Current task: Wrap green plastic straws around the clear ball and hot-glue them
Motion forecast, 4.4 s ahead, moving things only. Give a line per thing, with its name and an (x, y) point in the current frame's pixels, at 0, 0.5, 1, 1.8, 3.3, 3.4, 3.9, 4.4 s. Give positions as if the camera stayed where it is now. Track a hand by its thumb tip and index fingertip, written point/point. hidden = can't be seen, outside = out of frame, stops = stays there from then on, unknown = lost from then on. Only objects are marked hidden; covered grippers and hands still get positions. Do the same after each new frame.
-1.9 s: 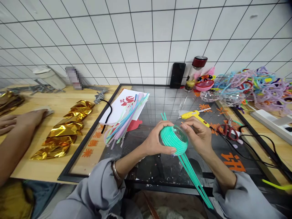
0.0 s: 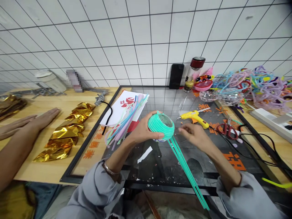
clear ball wrapped in green straws: (162, 126) (162, 125) (164, 126) (170, 141) (171, 142) (171, 142) (168, 135) (166, 134)
yellow hot glue gun: (194, 116) (194, 116) (194, 116) (194, 116) (194, 116) (194, 116) (193, 116) (197, 111)
bunch of long green straws: (183, 163) (181, 162) (166, 163) stops
left hand: (165, 138)/(161, 115) (167, 135)/(160, 113) (168, 135)/(161, 114) (171, 154)/(174, 129) (173, 159)/(174, 129) (173, 159)/(175, 130) (172, 148)/(170, 124) (171, 145)/(167, 122)
right hand: (177, 130)/(178, 134) (171, 142)/(170, 141) (168, 143)/(174, 149) (179, 129)/(173, 130) (177, 130)/(173, 131) (177, 130)/(173, 130) (189, 119)/(197, 117) (193, 117)/(198, 116)

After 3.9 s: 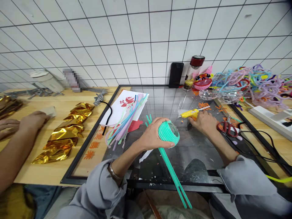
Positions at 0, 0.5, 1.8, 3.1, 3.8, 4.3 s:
yellow hot glue gun: (193, 114) (197, 109) (191, 114) stops
right hand: (190, 117)/(197, 115) (194, 115)/(198, 114) (187, 119)/(193, 120) stops

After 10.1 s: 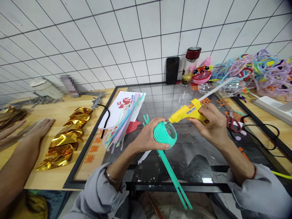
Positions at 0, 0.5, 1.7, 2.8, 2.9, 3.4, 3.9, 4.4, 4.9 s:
right hand: (190, 118)/(193, 116) (190, 119)/(192, 115) (189, 118)/(192, 114) (186, 115)/(191, 117) (185, 115)/(189, 114) (186, 111)/(188, 108) (169, 124)/(164, 124) (170, 126)/(167, 126) (170, 128)/(166, 130)

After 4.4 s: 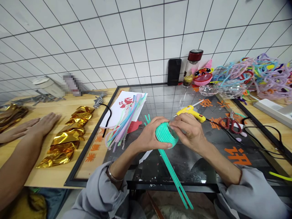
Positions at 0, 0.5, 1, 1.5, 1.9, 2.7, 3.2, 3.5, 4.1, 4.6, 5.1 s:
yellow hot glue gun: (191, 111) (191, 111) (191, 111) (191, 111) (191, 111) (191, 111) (191, 111) (191, 111) (190, 111) (195, 105) (191, 110)
left hand: (171, 148)/(171, 123) (172, 148)/(171, 123) (173, 149)/(172, 125) (173, 149)/(170, 125) (173, 148)/(170, 127) (172, 147)/(169, 127) (171, 146)/(168, 126) (171, 146)/(168, 126) (170, 145)/(166, 124) (169, 143)/(164, 123) (168, 140)/(162, 121)
right hand: (172, 126)/(169, 126) (172, 127)/(168, 129) (172, 128)/(169, 130) (172, 128)/(169, 131) (173, 128)/(169, 131) (172, 128)/(170, 130) (175, 125)/(172, 126) (195, 110)/(194, 111) (188, 116)/(194, 116) (191, 113)/(195, 109) (188, 118)/(192, 113)

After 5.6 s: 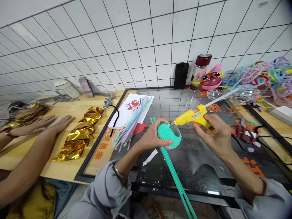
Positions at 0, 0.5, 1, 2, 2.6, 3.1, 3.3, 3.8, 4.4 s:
yellow hot glue gun: (196, 116) (197, 115) (197, 115) (198, 116) (198, 116) (201, 118) stops
right hand: (194, 124)/(197, 119) (196, 124)/(199, 119) (197, 125)/(199, 118) (198, 124)/(200, 120) (198, 124)/(199, 120) (200, 124)/(203, 124) (200, 125)/(204, 127) (199, 125)/(202, 127) (198, 125)/(202, 128)

